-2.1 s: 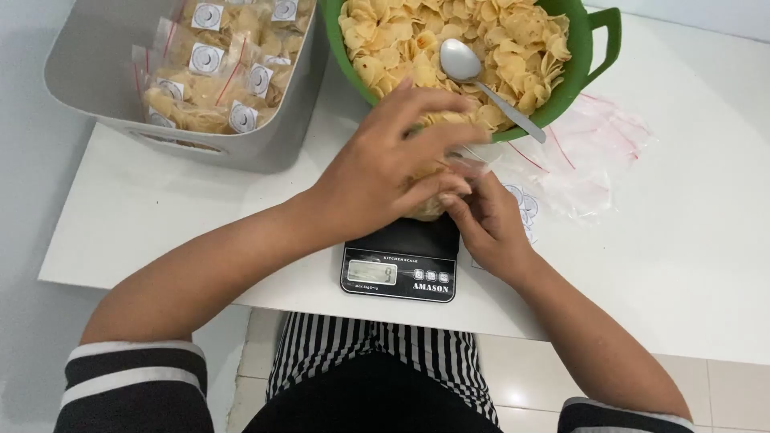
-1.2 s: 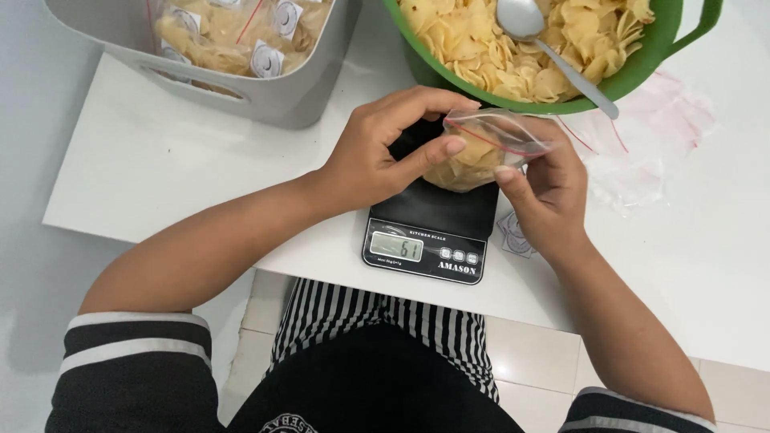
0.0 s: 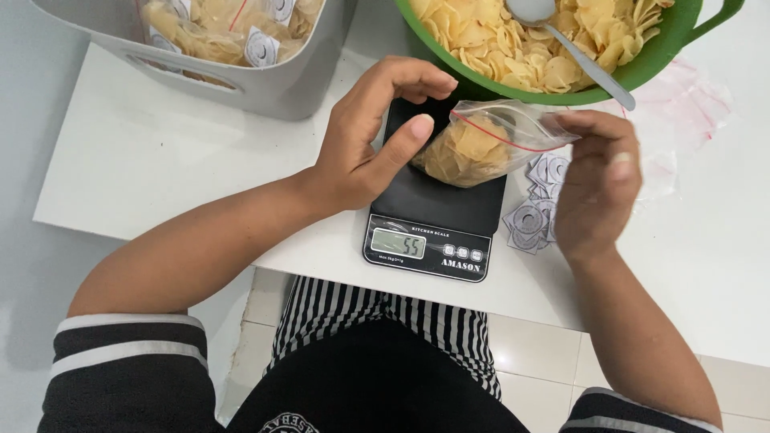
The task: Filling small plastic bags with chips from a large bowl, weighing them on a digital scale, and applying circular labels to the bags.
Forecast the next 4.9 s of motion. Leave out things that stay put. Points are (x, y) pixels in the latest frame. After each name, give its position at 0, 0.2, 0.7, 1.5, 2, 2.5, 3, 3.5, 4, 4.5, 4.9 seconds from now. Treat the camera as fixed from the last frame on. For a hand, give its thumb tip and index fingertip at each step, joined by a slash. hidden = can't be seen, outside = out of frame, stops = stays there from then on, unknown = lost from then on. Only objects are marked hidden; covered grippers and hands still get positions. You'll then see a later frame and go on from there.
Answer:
filled zip bag of chips: (473, 147) (473, 147) (473, 147) (473, 147) (477, 149) (457, 126) (450, 126) (454, 132) stops
white paper label with round logo: hidden hidden hidden (546, 203) (595, 153) (535, 36) (585, 4) (585, 27) (556, 57) (538, 52) (500, 109)
left hand: (423, 116)/(445, 84) (420, 119)/(440, 84) (422, 125)/(431, 91) (461, 185)/(452, 100) (472, 198)/(468, 117) (456, 182)/(458, 94) (454, 174)/(455, 97) (460, 199)/(455, 102) (452, 179)/(452, 98) (455, 176)/(459, 104) (462, 188)/(453, 103)
right hand: (617, 162)/(574, 120) (631, 138)/(613, 130) (534, 213)/(528, 204) (546, 206)/(539, 201) (622, 142)/(613, 139) (562, 11)/outside (597, 23)/outside (592, 20)/outside (572, 27)/outside (552, 37)/(575, 10) (521, 83)/(521, 73)

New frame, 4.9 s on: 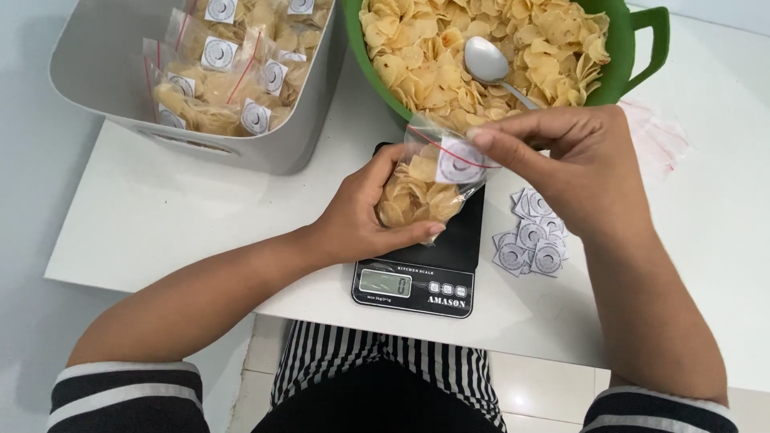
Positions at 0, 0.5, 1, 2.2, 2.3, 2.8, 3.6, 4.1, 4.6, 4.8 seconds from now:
filled zip bag of chips: (427, 185) (421, 186) (421, 187) (411, 199) (413, 202) (416, 217) (411, 223) (421, 225) (427, 216) (427, 210)
white paper label with round logo: (461, 161) (445, 190) (440, 205) (418, 218) (417, 221) (415, 240) (417, 232) (423, 229) (430, 220) (428, 217)
left hand: (437, 230)/(424, 156) (439, 230)/(427, 149) (437, 241)/(424, 153) (426, 221)/(424, 178) (426, 223)/(422, 174) (432, 219)/(447, 202) (422, 198)/(443, 186) (421, 198)/(438, 179) (414, 176)/(429, 161) (414, 169)/(428, 155)
right hand: (476, 140)/(475, 131) (463, 181)/(455, 171) (454, 199)/(455, 196) (433, 197)/(442, 173) (428, 191)/(438, 170) (435, 219)/(437, 156) (433, 206)/(417, 164) (443, 200)/(433, 165) (460, 182)/(446, 162) (462, 178)/(442, 162)

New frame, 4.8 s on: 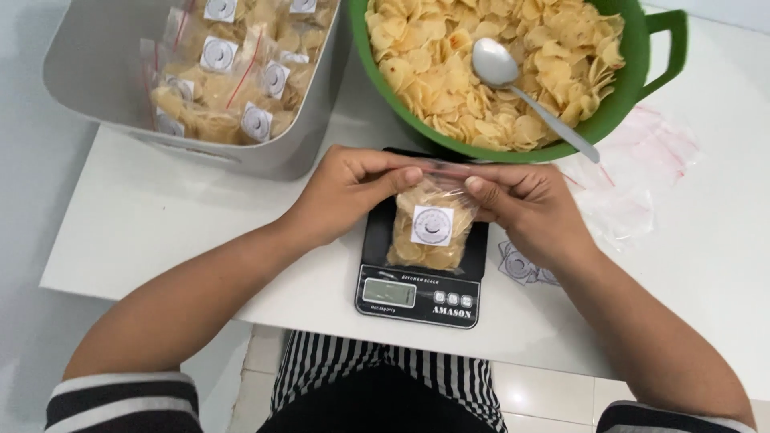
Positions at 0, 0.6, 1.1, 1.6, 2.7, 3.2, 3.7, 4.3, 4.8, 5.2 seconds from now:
left hand: (418, 177)/(432, 161) (422, 168)/(426, 162) (420, 166)/(425, 163) (413, 152)/(417, 151) (415, 156)/(420, 157) (430, 170)/(429, 161) (432, 172)/(430, 166) (440, 181)/(438, 167) (436, 176)/(439, 168) (437, 176)/(437, 169)
right hand: (467, 186)/(446, 168) (456, 176)/(441, 165) (452, 176)/(445, 162) (473, 165)/(456, 152) (472, 183)/(475, 176) (469, 185)/(470, 173) (462, 183)/(464, 176) (458, 183)/(457, 175) (454, 185)/(455, 174) (452, 186)/(454, 176)

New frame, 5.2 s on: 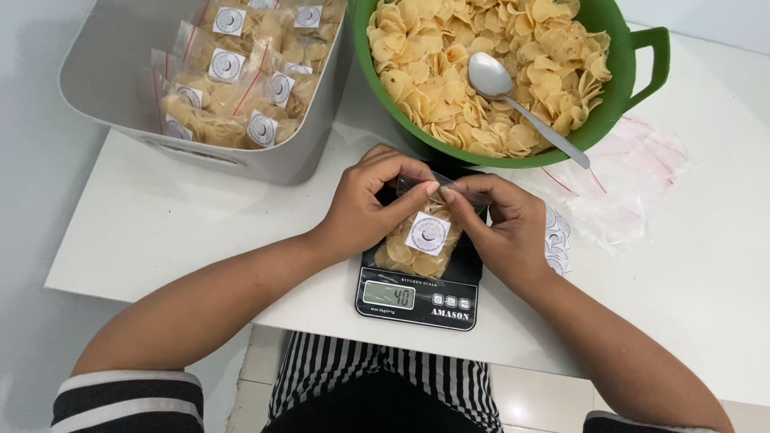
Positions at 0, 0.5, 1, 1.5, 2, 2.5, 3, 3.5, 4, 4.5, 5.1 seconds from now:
filled zip bag of chips: (422, 231) (416, 227) (417, 228) (431, 220) (432, 202) (339, 123) (273, 7) (298, 37) (314, 42) stops
white paper label with round logo: (427, 233) (419, 228) (419, 232) (434, 228) (435, 207) (335, 115) outside (298, 30) (317, 31) stops
clear zip bag with red seal: hidden hidden hidden hidden hidden hidden hidden hidden hidden (392, 79) (498, 117)
left hand: (433, 184)/(432, 178) (433, 188)/(430, 177) (426, 179)/(430, 174) (431, 213)/(437, 152) (421, 208)/(411, 155) (268, 173)/(291, 120) (144, 143)/(134, 98) (184, 152)/(193, 127) (247, 219)/(265, 207) (330, 241)/(339, 228) (381, 232)/(391, 215)
right hand: (447, 195)/(449, 185) (460, 189)/(455, 184) (467, 194)/(470, 173) (485, 188)/(489, 171) (431, 245)/(460, 171) (328, 187)/(302, 68) (256, 23)/outside (297, 54)/(322, 28) (378, 114)/(379, 109) (406, 76)/(403, 34) (528, 135)/(516, 138)

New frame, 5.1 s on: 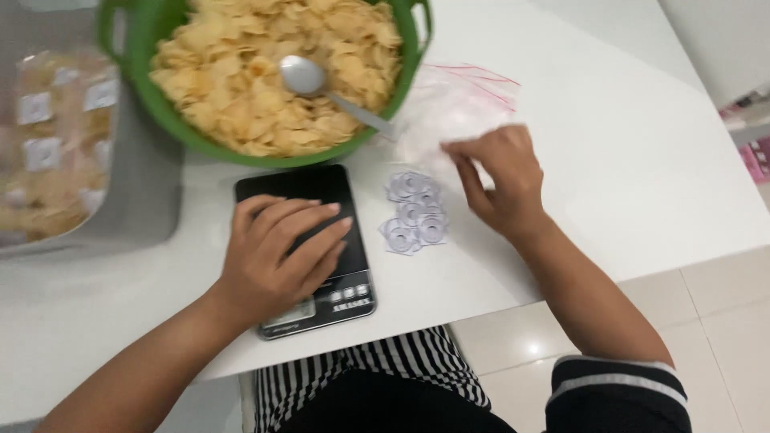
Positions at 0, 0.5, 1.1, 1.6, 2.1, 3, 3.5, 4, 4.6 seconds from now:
clear zip bag with red seal: (431, 135) (399, 215) (419, 217) (427, 221) (407, 242) (402, 239) (403, 244) (399, 237) (383, 105)
metal spoon: (337, 99) (337, 99) (337, 99) (337, 99) (337, 99) (337, 99) (337, 99) (481, 124) (473, 86)
left hand: (342, 241)/(347, 225) (409, 240)/(408, 241) (396, 231)/(390, 239) (403, 239)/(391, 244) (428, 292)/(416, 240) (425, 265)/(424, 215) (421, 256)/(410, 214) (419, 252)/(400, 204) (396, 140)/(378, 73)
right hand: (459, 147)/(448, 151) (417, 214)/(407, 199) (408, 254)/(414, 227) (429, 239)/(418, 225) (429, 253)/(433, 232) (403, 258)/(427, 232) (506, 163)/(538, 151) (538, 133)/(551, 135) (508, 71)/(480, 87)

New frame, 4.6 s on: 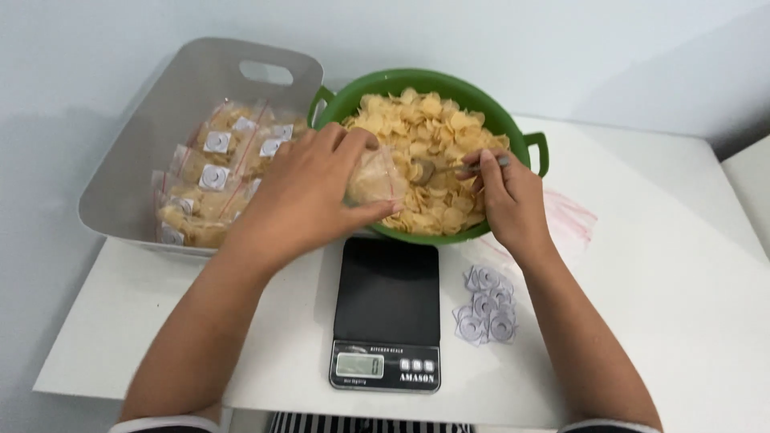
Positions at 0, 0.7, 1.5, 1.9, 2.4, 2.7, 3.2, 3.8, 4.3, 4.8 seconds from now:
clear zip bag with red seal: (375, 180) (390, 154) (391, 151) (386, 149) (387, 144) (394, 144) stops
metal spoon: (455, 170) (474, 154) (483, 168) (455, 167) (464, 156) (500, 138) (488, 139) (453, 172) (449, 163) (501, 141)
left hand: (387, 211)/(372, 152) (411, 183)/(382, 133) (409, 183)/(382, 137) (403, 178)/(377, 132) (407, 173)/(375, 116) (412, 175)/(379, 120) stops
right hand: (487, 152)/(464, 163) (537, 149)/(505, 146) (526, 149)/(500, 162) (505, 153)/(478, 157) (515, 147)/(489, 148) (571, 137)/(540, 142) (549, 158)/(526, 146) (490, 163)/(470, 167) (500, 154)/(476, 157) (578, 135)/(546, 143)

